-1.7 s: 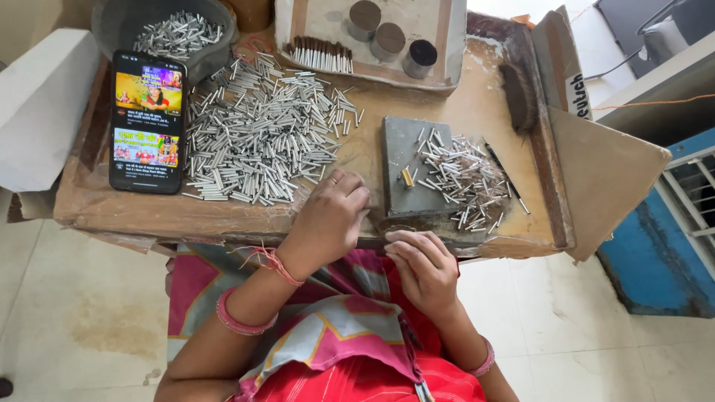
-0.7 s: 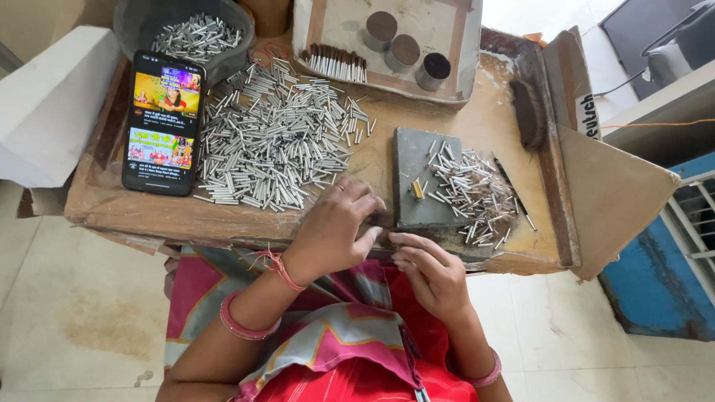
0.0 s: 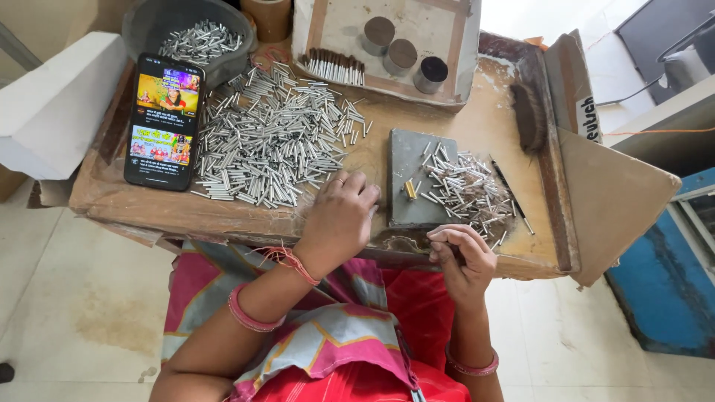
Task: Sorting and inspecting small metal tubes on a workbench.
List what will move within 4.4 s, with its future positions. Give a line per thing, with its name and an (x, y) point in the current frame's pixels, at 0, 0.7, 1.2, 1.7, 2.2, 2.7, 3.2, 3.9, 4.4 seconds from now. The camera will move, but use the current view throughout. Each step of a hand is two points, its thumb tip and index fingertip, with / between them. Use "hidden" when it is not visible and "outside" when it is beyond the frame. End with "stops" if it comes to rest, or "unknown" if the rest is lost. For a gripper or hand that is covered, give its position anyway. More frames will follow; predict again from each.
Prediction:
small tuft of brown bristles: hidden hidden hidden hidden hidden hidden hidden (420, 261) (416, 244)
left hand: (372, 209)/(372, 197) (384, 208)/(376, 198) (372, 163)/(386, 168) (390, 180)/(386, 176) (388, 182)/(384, 168) (392, 183)/(390, 174) (398, 211)/(392, 211) (418, 261)/(415, 264) (405, 253)/(407, 244)
right hand: (436, 237)/(436, 235) (432, 240)/(434, 237) (429, 240)/(431, 237) (427, 240)/(429, 237) (427, 241)/(429, 238) (424, 242)/(427, 240) (428, 245)/(429, 242) (425, 267)/(431, 263) (425, 245)/(427, 240)

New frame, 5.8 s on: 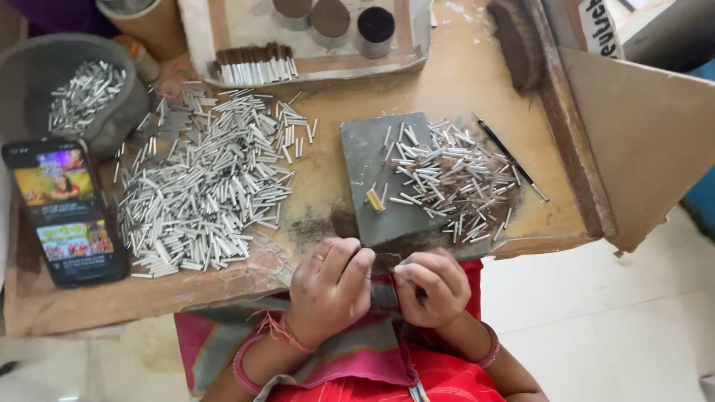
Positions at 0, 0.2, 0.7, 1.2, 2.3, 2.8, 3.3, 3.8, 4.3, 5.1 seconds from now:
small brass tube: (374, 200) (374, 200) (374, 200) (374, 200) (388, 209) hidden hidden hidden hidden (410, 192)
small tuft of brown bristles: hidden hidden hidden (423, 275) hidden hidden hidden hidden (419, 246) hidden
left hand: (364, 266)/(368, 250) (360, 256)/(359, 251) (371, 259)/(370, 257) (414, 283)/(412, 281) (393, 220)/(395, 207) (398, 218)/(393, 203) (395, 215)/(386, 202) (392, 213)/(385, 200) (407, 258)/(399, 255) (321, 243)/(326, 227)
right hand: (400, 265)/(406, 265) (390, 285)/(390, 287) (398, 260)/(404, 253) (419, 275)/(430, 272) (433, 215)/(429, 211) (416, 204)/(409, 193) (405, 222)/(396, 194) (401, 200)/(403, 181) (443, 237)/(439, 231) (407, 283)/(406, 281)

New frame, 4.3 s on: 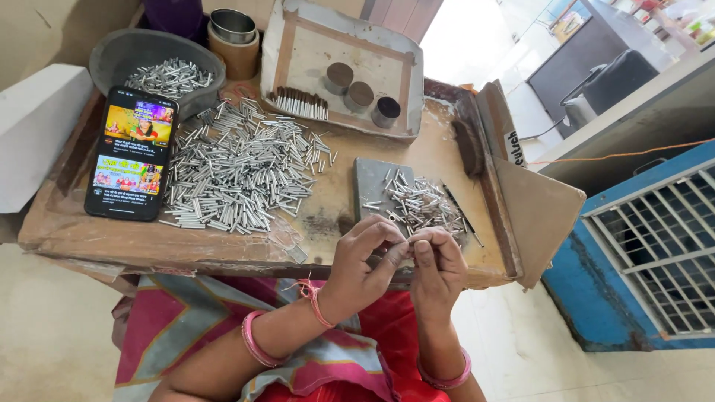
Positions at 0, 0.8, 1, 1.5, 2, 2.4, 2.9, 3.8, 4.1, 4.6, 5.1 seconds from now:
left hand: (401, 246)/(397, 241) (322, 244)/(329, 232) (294, 222)/(304, 207) (311, 220)/(315, 214) (359, 254)/(367, 243) (388, 270)/(398, 255) (395, 293)/(399, 276) (397, 290)/(389, 288) (397, 289)/(387, 287) (398, 284)/(391, 279) (398, 285)/(392, 278)
right hand: (422, 244)/(420, 240) (388, 283)/(389, 278) (388, 287)/(389, 280) (387, 287)/(389, 282) (389, 274)/(390, 270) (408, 265)/(401, 261) (402, 296)/(399, 283) (417, 294)/(416, 285) (414, 288)/(413, 281) (409, 284)/(409, 276) (410, 282)/(408, 278)

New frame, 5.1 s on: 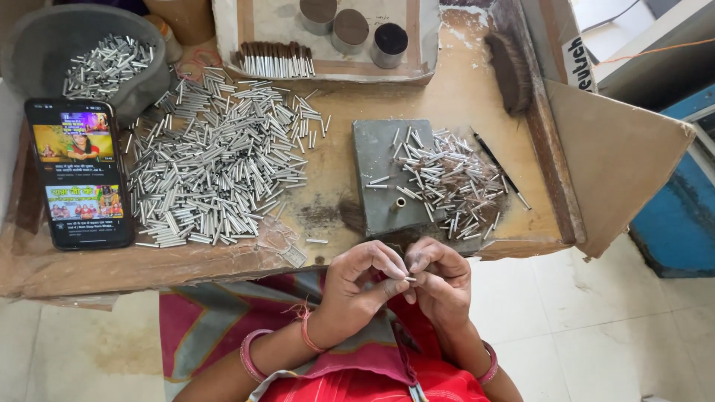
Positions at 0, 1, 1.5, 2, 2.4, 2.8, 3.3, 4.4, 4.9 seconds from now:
small silver tube: (409, 279) (410, 283) (409, 287) (409, 289) (408, 290) (408, 292) (406, 295) hidden hidden
left hand: (405, 284)/(396, 278) (404, 285)/(397, 280) (405, 285)/(398, 284) (404, 286)/(397, 285) (403, 288)/(396, 287) (400, 291)/(394, 290) (397, 295)/(391, 294) (398, 302)/(408, 285) (408, 316)/(415, 296)
right hand: (421, 274)/(419, 270) (419, 276)/(418, 273) (418, 286)/(415, 280) (417, 290)/(415, 283) (416, 289)/(414, 283) (414, 289)/(413, 285) (412, 291)/(413, 287) (418, 288)/(413, 279) (420, 308)/(413, 299)

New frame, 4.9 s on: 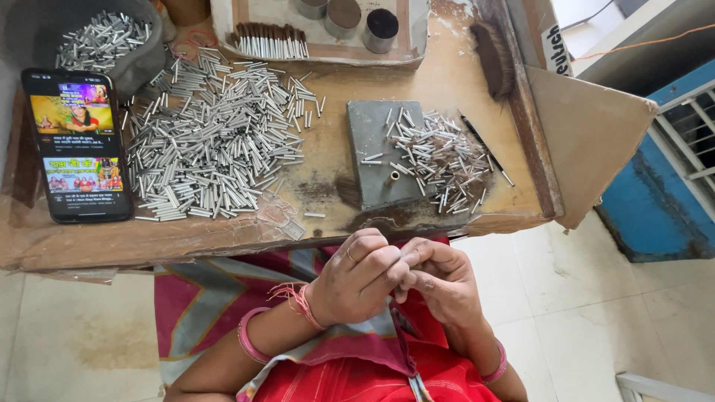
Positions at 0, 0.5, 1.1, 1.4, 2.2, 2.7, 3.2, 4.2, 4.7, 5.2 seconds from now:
small silver tube: hidden (404, 266) (404, 258) (400, 256) (402, 266) (401, 269) (394, 251) (405, 306) (384, 310) (363, 313)
small tuft of brown bristles: hidden (412, 273) (406, 270) (402, 266) hidden hidden (399, 264) hidden hidden hidden
left hand: (399, 281)/(405, 259) (398, 273)/(393, 265) (398, 267)/(389, 259) (395, 264)/(386, 256) (397, 271)/(388, 262) (398, 269)/(393, 261) (388, 257)/(385, 255) (397, 328)/(404, 296) (352, 333)/(358, 329) (360, 322)/(346, 318)
right hand: (411, 275)/(404, 267) (428, 278)/(425, 273) (423, 263)/(421, 258) (420, 259)/(416, 255) (411, 262)/(408, 251) (408, 265)/(407, 257) (414, 263)/(410, 260) (412, 308)/(400, 293) (385, 314)/(382, 309) (387, 318)/(382, 315)

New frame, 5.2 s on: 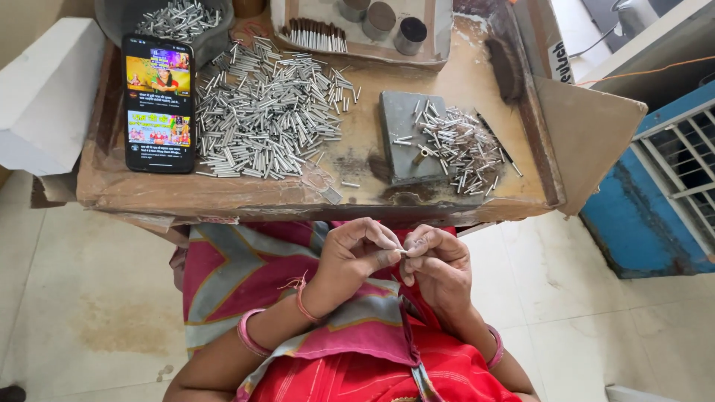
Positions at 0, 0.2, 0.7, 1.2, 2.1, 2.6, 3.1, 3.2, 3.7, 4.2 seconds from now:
small silver tube: (401, 251) (402, 249) (410, 238) (403, 233) hidden hidden (416, 210) (415, 207) (418, 223) (414, 226)
left hand: (398, 257)/(388, 251) (400, 255)/(390, 250) (405, 241)/(395, 237) (399, 236)/(391, 229) (421, 213)/(425, 204) (415, 226)/(423, 210) (411, 226)/(422, 215) (404, 219)/(416, 212) (413, 227)/(407, 223) (412, 229)/(404, 224)
right hand: (419, 259)/(417, 254) (420, 256)/(418, 250) (415, 244)/(417, 241) (414, 235)/(416, 228) (434, 224)/(430, 218) (425, 228)/(422, 220) (427, 235)/(423, 224) (430, 234)/(427, 225) (432, 230)/(432, 225) (423, 232)/(426, 228)

